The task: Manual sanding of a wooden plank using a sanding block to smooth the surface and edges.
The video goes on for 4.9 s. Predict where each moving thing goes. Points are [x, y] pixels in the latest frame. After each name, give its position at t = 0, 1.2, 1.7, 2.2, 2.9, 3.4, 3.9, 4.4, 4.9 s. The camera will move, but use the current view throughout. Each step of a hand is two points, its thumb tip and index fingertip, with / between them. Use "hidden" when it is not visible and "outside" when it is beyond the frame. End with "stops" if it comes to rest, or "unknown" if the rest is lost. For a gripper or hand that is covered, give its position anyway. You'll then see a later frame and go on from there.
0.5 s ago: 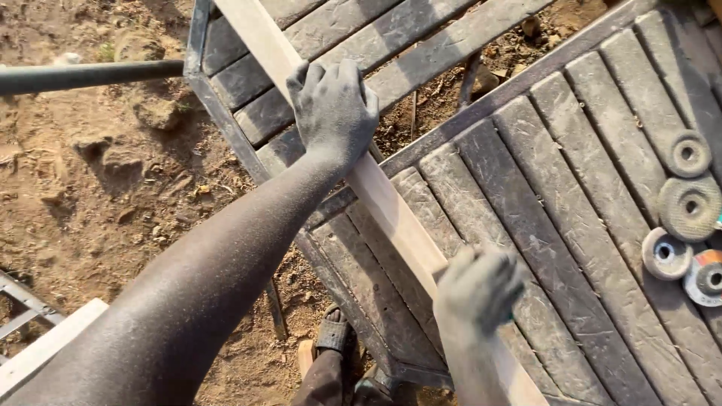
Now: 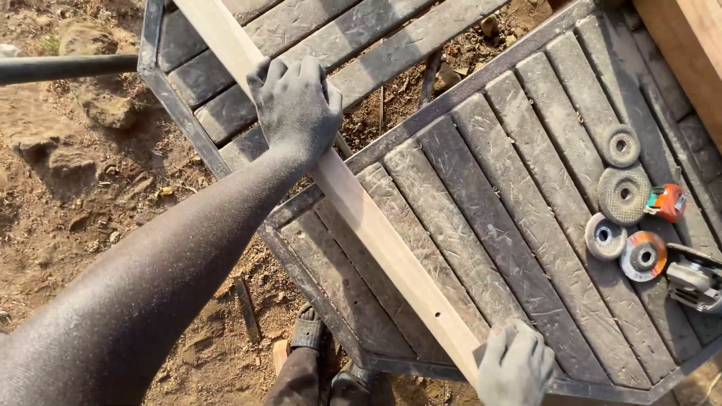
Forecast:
long pale wooden plank: [352, 205] [351, 193] [359, 235] [345, 218] [340, 221] [342, 226] [332, 214] stops
folded piece of sandpaper: [502, 350] [365, 206] [419, 295] [464, 345] [478, 361] [419, 306] [432, 336] [372, 253] [339, 252]
left hand: [329, 83]/[319, 89] [336, 80]/[327, 99] [405, 193]/[388, 190] [283, 103]/[272, 90] [280, 109]/[275, 103] [279, 107]/[274, 106] [283, 105]/[280, 97] [278, 122]/[280, 105] [279, 119]/[279, 104]
right hand: [492, 320]/[506, 320] [352, 187]/[354, 164] [405, 306]/[415, 267] [456, 310]/[458, 299] [482, 332]/[491, 336] [428, 284]/[435, 293] [445, 302]/[447, 300] [383, 228]/[384, 228] [348, 222]/[360, 229]

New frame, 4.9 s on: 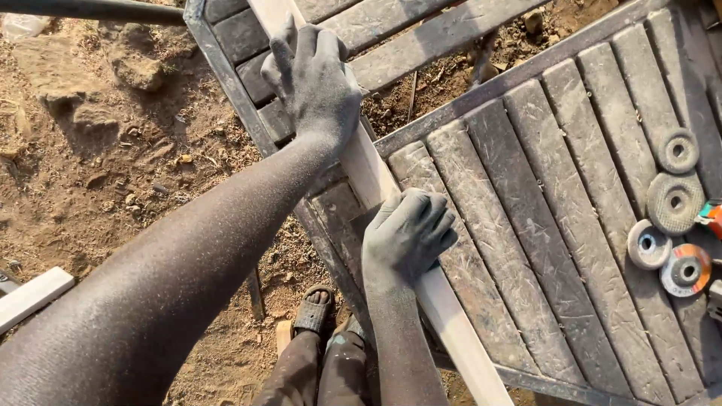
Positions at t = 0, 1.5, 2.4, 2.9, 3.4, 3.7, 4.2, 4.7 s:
long pale wooden plank: [378, 189] [372, 187] [372, 187] [376, 191] [368, 195] [361, 195] [366, 182] [379, 168]
folded piece of sandpaper: [384, 223] [398, 253] [491, 262] [439, 292] [405, 261] [384, 184] [390, 228] [420, 199]
left hand: [335, 78]/[338, 61] [338, 70]/[340, 62] [339, 67]/[339, 63] [342, 64]/[343, 62] [349, 68]/[346, 62] [347, 65]/[351, 54] [354, 60]/[357, 54] [343, 52]/[309, 32]
right hand: [397, 192]/[407, 202] [377, 280]/[401, 230] [478, 281]/[498, 257] [434, 301]/[437, 259] [396, 221]/[394, 184] [379, 214]/[383, 173] [378, 275]/[402, 214] [401, 224]/[414, 188]

